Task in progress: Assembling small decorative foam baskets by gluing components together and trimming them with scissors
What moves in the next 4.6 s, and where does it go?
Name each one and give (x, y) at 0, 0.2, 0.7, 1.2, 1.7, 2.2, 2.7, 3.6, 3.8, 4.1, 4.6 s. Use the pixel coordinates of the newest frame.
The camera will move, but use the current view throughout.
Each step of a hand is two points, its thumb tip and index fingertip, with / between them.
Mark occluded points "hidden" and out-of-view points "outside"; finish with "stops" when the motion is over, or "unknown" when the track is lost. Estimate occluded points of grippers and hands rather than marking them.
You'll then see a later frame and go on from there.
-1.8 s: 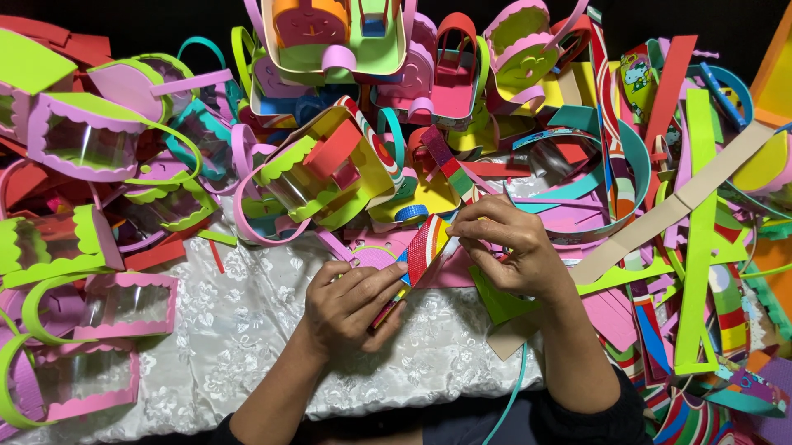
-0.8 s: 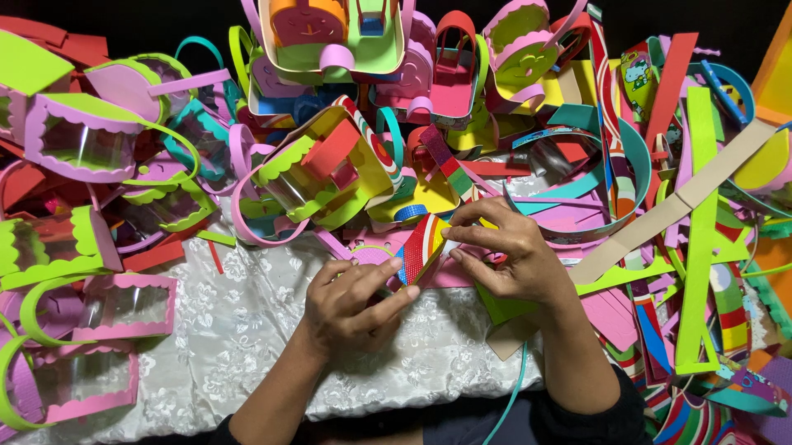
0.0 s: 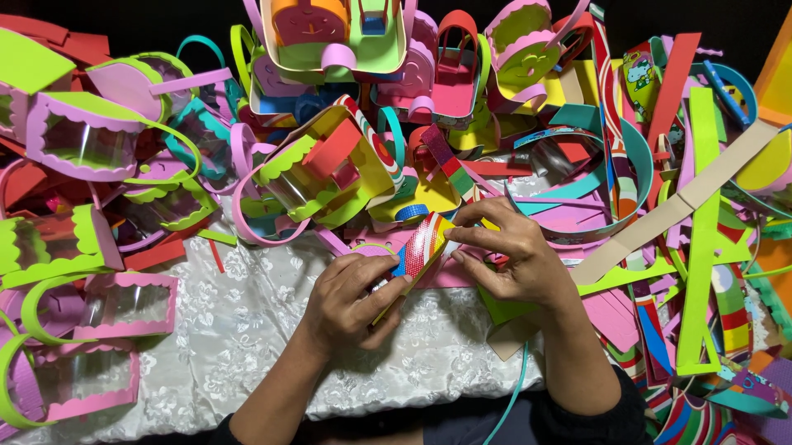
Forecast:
black-handled scissors: hidden hidden hidden hidden hidden (538, 256) (538, 256) (538, 256) (525, 251) (513, 247) (516, 239)
lime green foam cutout scrap: (588, 284) (588, 284) (588, 284) (588, 284) (588, 284) (588, 284) (588, 284) (588, 284) (588, 284) (588, 284) (498, 303)
left hand: (399, 296)/(409, 280) (398, 294)/(408, 279) (401, 295)/(406, 276) stops
right hand: (455, 250)/(447, 241) (450, 253)/(444, 239) (442, 261)/(436, 242) (442, 262)/(435, 241) (443, 265)/(433, 239) (437, 273)/(428, 249) (429, 283)/(418, 261) (422, 291)/(408, 270) (454, 274)/(442, 230) (518, 255)/(521, 246) (511, 288)/(519, 244)

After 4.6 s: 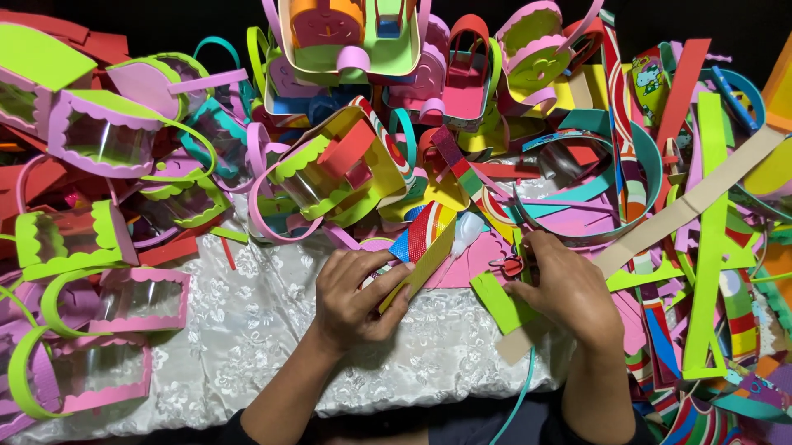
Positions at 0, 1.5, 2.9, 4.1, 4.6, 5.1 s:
yellow foam tray basket with striped rim: (412, 256) (404, 251) (392, 275) stops
black-handled scissors: (522, 241) (472, 229) (495, 229) (445, 296) (439, 298) (434, 294)
lime green foam cutout scrap: (505, 303) (577, 289) stops
left hand: (408, 284)/(412, 269) (393, 271)/(391, 244) (377, 272)/(377, 277) (378, 245)/(374, 258) (381, 250)/(372, 265) (379, 251)/(361, 261)
right hand: (517, 290)/(525, 246) (490, 218)/(467, 205) (483, 260)/(473, 244) (462, 315)/(449, 326) (450, 318)/(441, 331) (448, 307)/(435, 329)

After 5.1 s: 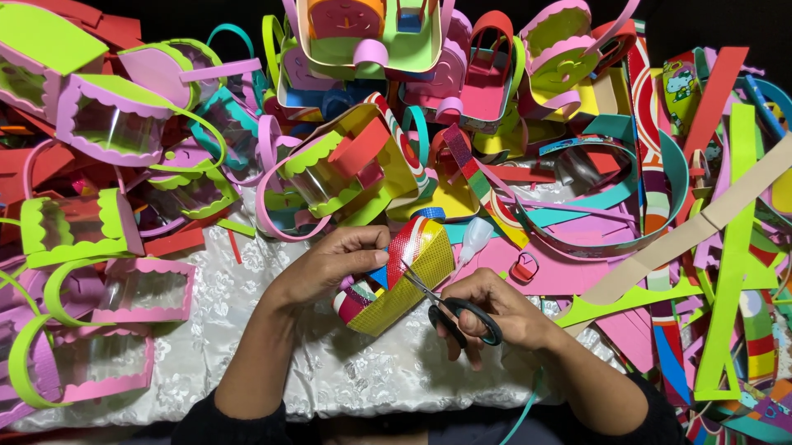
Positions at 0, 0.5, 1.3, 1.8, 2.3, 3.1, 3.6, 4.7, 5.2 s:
yellow foam tray basket with striped rim: (397, 277) (396, 277) (397, 278) (399, 279) (401, 277) (410, 281) (546, 200) (376, 283) (368, 280)
black-handled scissors: (445, 307) (441, 308) (442, 304) (441, 305) (481, 284) (514, 200) (514, 200) (514, 200) (509, 193)
yellow tray basket with green cup and red arch: (345, 167) (345, 167) (345, 167) (345, 167) (345, 167) (345, 167) (345, 167) (337, 143) (340, 150)
left hand: (389, 256)/(370, 266) (388, 257)/(372, 267) (384, 268)/(371, 279) (387, 273)/(376, 284) (379, 265)/(371, 272) (381, 290)/(376, 297) (366, 281)/(347, 283) (343, 240)/(370, 211) (344, 252)/(367, 222)
right hand: (460, 321)/(443, 339) (447, 332)/(451, 338) (442, 332)/(452, 329) (435, 332)/(446, 329) (488, 315)/(482, 300) (448, 298)/(435, 240) (651, 206)/(627, 156) (431, 323)/(433, 307) (472, 221)/(472, 208)

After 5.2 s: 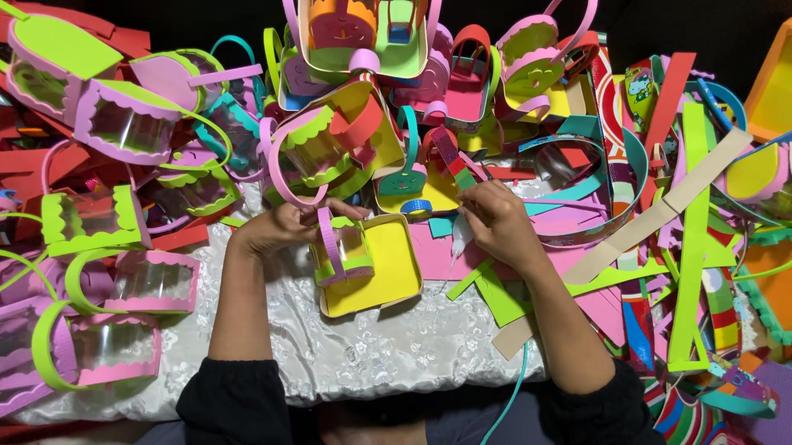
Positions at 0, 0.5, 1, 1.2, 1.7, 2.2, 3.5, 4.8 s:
yellow foam tray basket with striped rim: (366, 265) (365, 267) (368, 268) (368, 266) (370, 267) (370, 267) (368, 267) (340, 257)
black-handled scissors: (492, 183) (485, 174) (521, 179) stops
short multicolored striped strip with beige back: (454, 162) (454, 162) (454, 162) (454, 162) (454, 162) (454, 162) (454, 162) (440, 231)
curled teal patterned foam strip: (619, 198) (619, 198) (619, 159) (621, 172) (642, 153) (642, 184) (633, 141) (616, 183)
left hand: (345, 237)/(364, 213) (344, 236)/(361, 210) (342, 225)/(362, 207) (339, 218)/(359, 218) (340, 225)/(357, 218) (345, 230)/(363, 209) (341, 233)/(361, 211) (320, 221)/(338, 183)
right hand: (459, 212)/(459, 200) (466, 207)/(462, 193) (563, 176)/(564, 167) (573, 229)/(583, 203) (671, 195)/(677, 182) (587, 223)/(588, 215) (588, 189)/(571, 158) (428, 268)/(427, 248)

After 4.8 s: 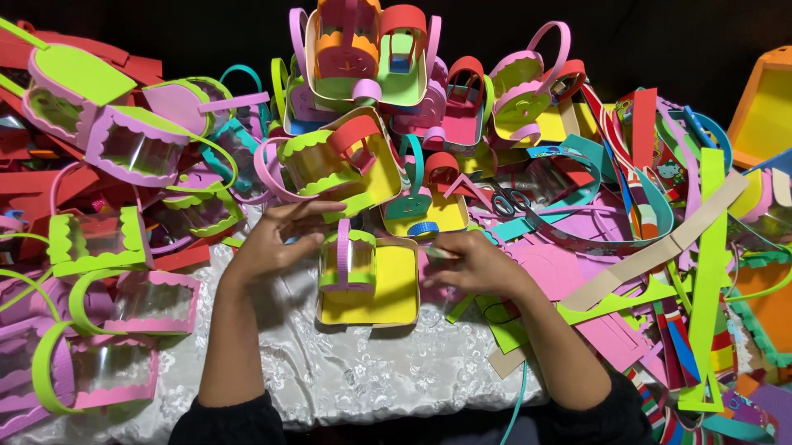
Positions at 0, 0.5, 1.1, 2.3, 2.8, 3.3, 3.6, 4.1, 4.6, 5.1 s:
short multicolored striped strip with beige back: (439, 252) (369, 336) (425, 235) (429, 228) (428, 227) (429, 228) (430, 231) (431, 235) (429, 238) (437, 227)
left hand: (322, 242)/(341, 205) (295, 226)/(309, 219) (373, 269)/(393, 266) (414, 232)/(422, 210) (422, 240)/(424, 211) (423, 236)/(428, 212) (423, 237)/(432, 218) (426, 243)/(429, 226) (424, 241)/(429, 231) (418, 237)/(421, 231)
right hand: (427, 288)/(426, 269) (399, 333)/(407, 305) (449, 246)/(448, 218) (445, 235)/(435, 231) (450, 230)/(447, 227) (445, 233)/(442, 223) (446, 232)/(443, 229) (451, 229)/(449, 232) (450, 234)/(448, 236) (464, 217)/(470, 203)

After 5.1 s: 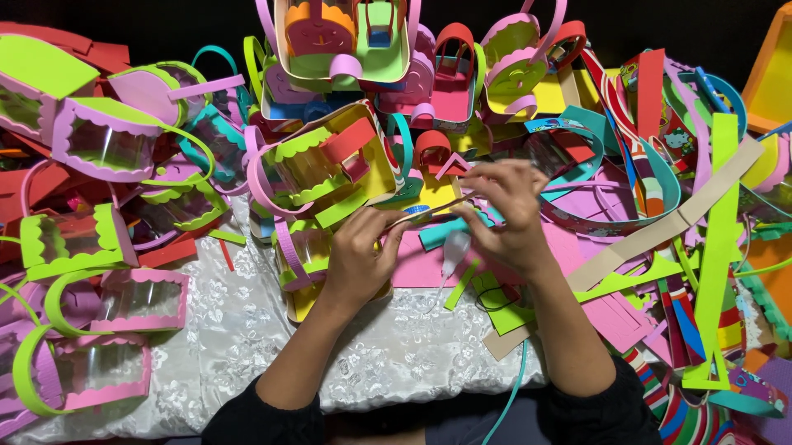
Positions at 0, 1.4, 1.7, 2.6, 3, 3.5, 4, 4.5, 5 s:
black-handled scissors: hidden (512, 187) (470, 207) (460, 232) (454, 246) (456, 252) (452, 251) (517, 182) (496, 203)
short multicolored striped strip with beige back: (427, 213) (436, 189) (457, 190) (403, 161) (427, 178) (439, 189) (443, 194) (391, 247) (287, 305)
left hand: (407, 224)/(410, 218) (393, 216)/(394, 213) (419, 234)/(427, 228) (384, 208)/(387, 203) (399, 218)/(402, 209) (406, 226)/(409, 216) (411, 228)/(413, 219) (394, 273)/(395, 238) (304, 329)/(299, 290)
right hand: (455, 201)/(460, 185) (485, 198)/(488, 183) (436, 214)/(452, 214) (446, 253)/(459, 243) (441, 268)/(451, 262) (443, 272)/(464, 267) (435, 275)/(460, 269) (521, 200)/(532, 182) (504, 215)/(515, 200)

